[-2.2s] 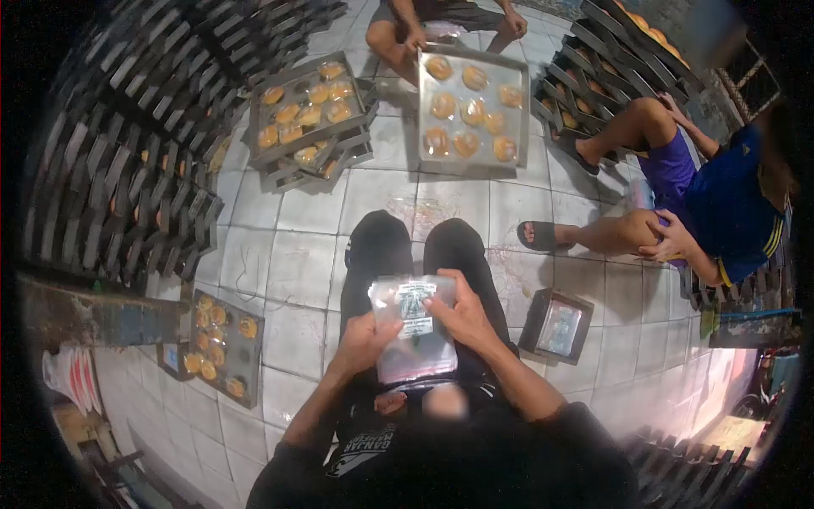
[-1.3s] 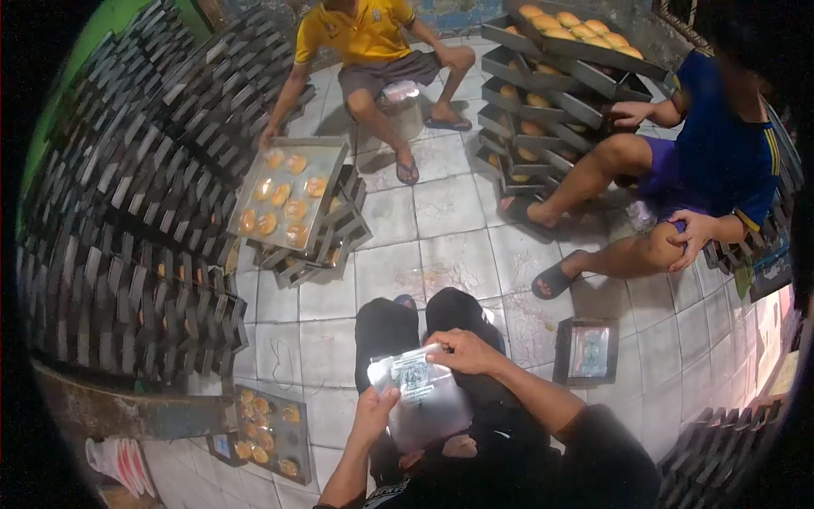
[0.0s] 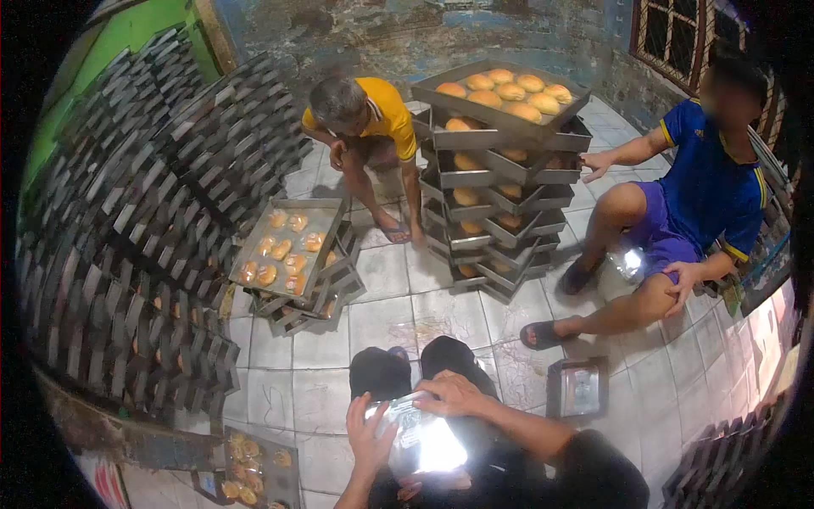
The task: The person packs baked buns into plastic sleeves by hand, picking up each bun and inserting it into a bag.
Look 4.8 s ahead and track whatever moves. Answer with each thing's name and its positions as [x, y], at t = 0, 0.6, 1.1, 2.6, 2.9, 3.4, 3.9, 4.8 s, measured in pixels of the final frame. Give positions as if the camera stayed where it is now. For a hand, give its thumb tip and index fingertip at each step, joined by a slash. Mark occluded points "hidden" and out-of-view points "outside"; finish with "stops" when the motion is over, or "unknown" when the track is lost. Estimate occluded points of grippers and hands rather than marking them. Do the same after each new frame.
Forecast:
stack of clear plastic sleeves: [422, 435] [423, 434] [427, 431] [414, 417] [415, 417] [423, 430] [408, 440] [408, 440]
tall stack of metal baking trays: [499, 185] [499, 185] [499, 185] [487, 223] [483, 218] [442, 218] stops
golden baked bun: [521, 112] [521, 112] [521, 112] [521, 112] [521, 112] [521, 112] [521, 112] [500, 167]
clear printed plastic sleeve: hidden hidden hidden hidden hidden [485, 362] [416, 392] [324, 375]
left hand: [395, 427]/[386, 407] [397, 425]/[390, 405] [398, 421]/[383, 397] [394, 419]/[378, 406] [392, 420]/[378, 400] [396, 427]/[397, 414] [293, 405]/[300, 393] [319, 387]/[330, 387]
right hand: [418, 408]/[419, 394] [420, 406]/[418, 387] [449, 372]/[453, 351] [505, 338]/[509, 332] [480, 358]/[482, 356] [479, 371]/[484, 352] [441, 376]/[435, 371] [476, 191]/[476, 173]

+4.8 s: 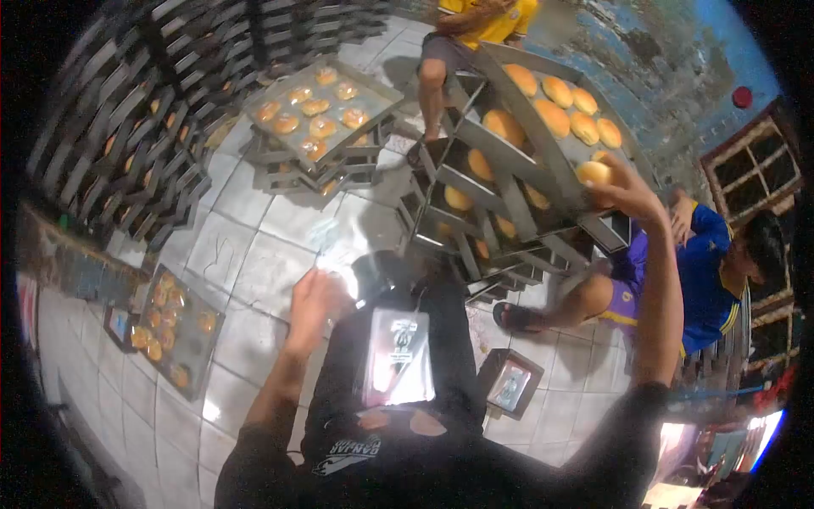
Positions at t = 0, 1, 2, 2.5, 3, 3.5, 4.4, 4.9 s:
golden baked bun: [593, 173] [381, 257] [372, 295] [391, 274] [386, 289] [388, 303] [522, 180] [582, 163]
clear printed plastic sleeve: [338, 261] [381, 253] [372, 293] [391, 263] [386, 289] [387, 297] [523, 187] [582, 163]
left hand: [326, 273]/[337, 277] [373, 278]/[391, 269] [337, 267]/[351, 256] [354, 255]/[357, 264] [347, 295]/[353, 303] [347, 298]/[350, 296] [403, 280]/[405, 258] [396, 362]/[413, 350]
right hand: [590, 184]/[591, 168] [396, 303]/[391, 272] [391, 315]/[393, 301] [420, 238]/[417, 251] [435, 309]/[426, 300] [435, 309]/[432, 317] [579, 245]/[583, 242] [443, 359]/[443, 342]

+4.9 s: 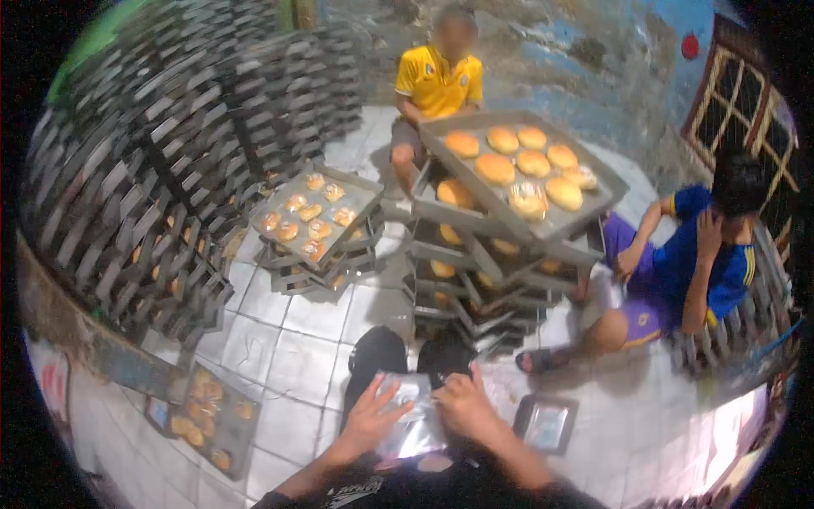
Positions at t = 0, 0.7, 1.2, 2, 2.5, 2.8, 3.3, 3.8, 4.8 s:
golden baked bun: [495, 168] [495, 168] [474, 133] [361, 353] [366, 321] [354, 325] [358, 345] [390, 367] [491, 164]
clear printed plastic sleeve: hidden [380, 336] [365, 324] [364, 329] [372, 315] [359, 323] [363, 344] [392, 359] [491, 164]
left hand: [396, 414]/[407, 401] [367, 355]/[377, 358] [347, 341]/[359, 340] [348, 333]/[367, 329] [341, 320]/[366, 311] [319, 322]/[349, 310] [320, 338]/[348, 330] [352, 335]/[364, 338] [405, 394]/[402, 368]
right hand: [441, 407]/[438, 392] [501, 157]/[510, 155] [463, 129]/[485, 116] [366, 381]/[358, 356] [381, 358]/[373, 344] [372, 457]/[378, 452] [384, 371]/[385, 351] [379, 341]/[387, 345] [501, 266]/[520, 232]

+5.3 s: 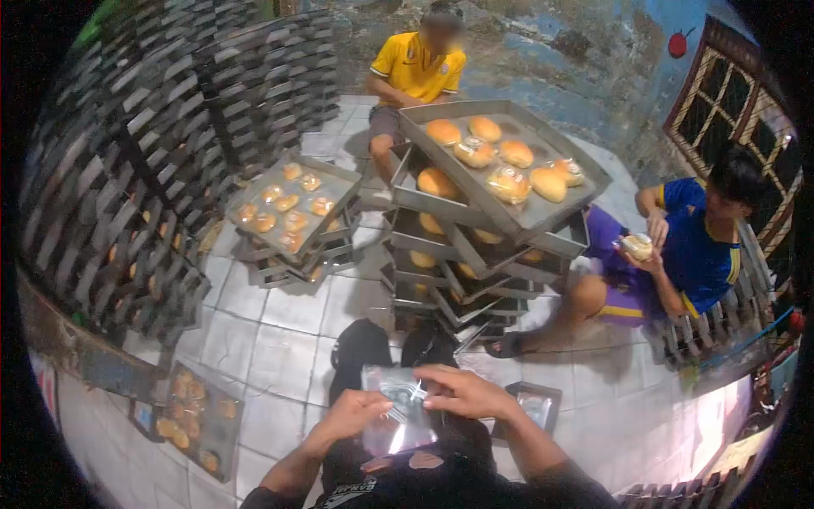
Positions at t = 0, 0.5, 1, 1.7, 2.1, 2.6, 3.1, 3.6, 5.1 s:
golden baked bun: [548, 185] [548, 185] [556, 163] [355, 352] [347, 320] [318, 328] [352, 368] [341, 345] hidden
clear printed plastic sleeve: [396, 396] [366, 354] [352, 328] [346, 331] [345, 317] [316, 329] [351, 365] [341, 345] hidden
left hand: [387, 406]/[392, 401] [360, 368]/[364, 372] [345, 343]/[356, 342] [343, 330]/[362, 325] [347, 323]/[359, 312] [293, 322]/[320, 306] [331, 338]/[345, 336] [313, 350]/[316, 357] [352, 362]/[365, 367]
right hand: [427, 409]/[415, 377] [534, 168]/[539, 165] [557, 164]/[564, 150] [367, 378]/[355, 351] [364, 354]/[353, 333] [354, 406]/[354, 400] [368, 341]/[369, 335] [377, 342]/[381, 355] [437, 93]/[445, 107]

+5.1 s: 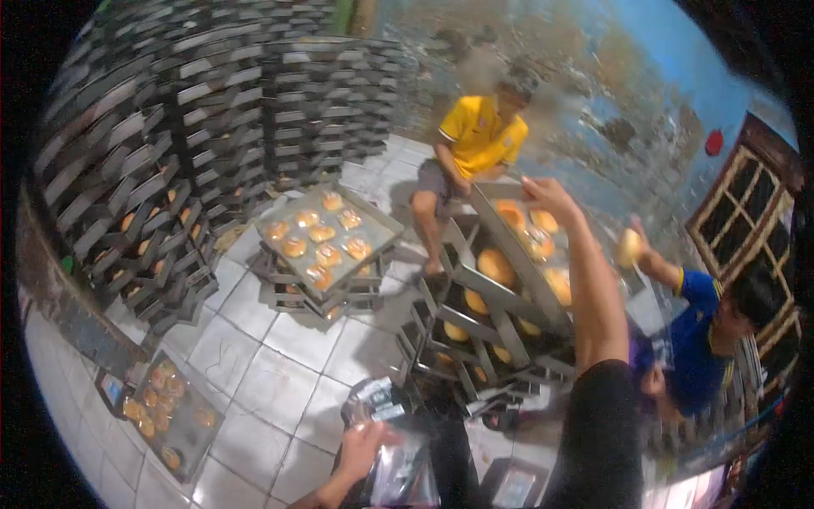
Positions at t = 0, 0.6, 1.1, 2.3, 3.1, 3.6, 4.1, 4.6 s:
golden baked bun: [510, 214] [530, 202] [420, 427] [378, 397] [385, 444] [392, 452] [391, 431] [558, 249]
clear printed plastic sleeve: [378, 402] [370, 393] [386, 382] [379, 400] [386, 446] [390, 444] [392, 432] [558, 249]
left hand: [378, 426]/[389, 431] [363, 412]/[378, 414] [386, 388]/[398, 388] [342, 388]/[378, 377] [359, 413]/[392, 414] [366, 406]/[377, 408] [358, 425]/[363, 429] [412, 460]/[413, 439]
right hand: [522, 180]/[523, 194] [525, 204]/[535, 191] [426, 436]/[430, 424] [389, 450]/[386, 442] [401, 456]/[410, 438] [418, 416]/[423, 423] [410, 443]/[409, 446] [562, 289]/[589, 256]

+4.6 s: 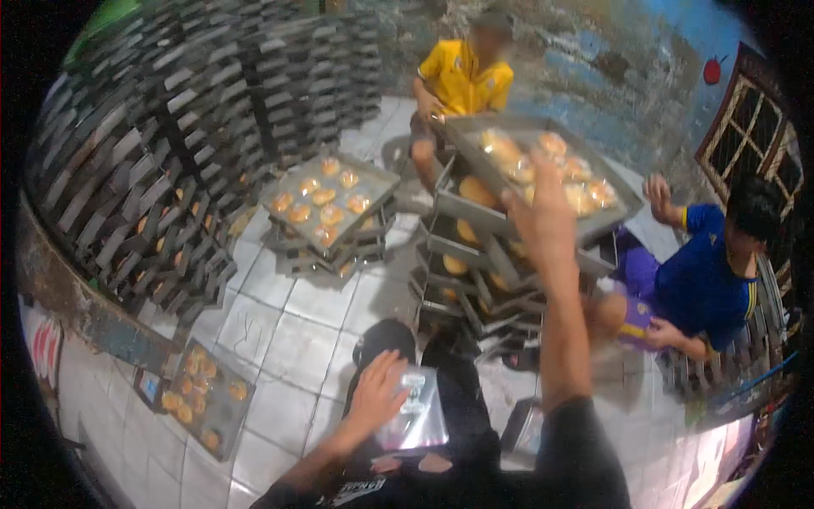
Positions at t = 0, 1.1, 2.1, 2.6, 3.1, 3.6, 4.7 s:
golden baked bun: hidden [570, 229] [412, 348] [373, 333] [384, 325] [354, 313] [374, 359]
clear printed plastic sleeve: hidden [395, 333] [389, 309] [375, 326] [384, 323] [354, 313] [374, 359]
left hand: [407, 389]/[406, 364] [387, 350]/[388, 358] [385, 311]/[405, 315] [359, 325]/[370, 312] [348, 321]/[385, 309] [321, 310]/[354, 298] [342, 333]/[363, 324]
right hand: [517, 187]/[534, 150] [579, 207]/[583, 217] [424, 357]/[419, 344] [390, 360]/[375, 334] [391, 352]/[379, 336] [390, 471]/[393, 466] [389, 369]/[389, 357]

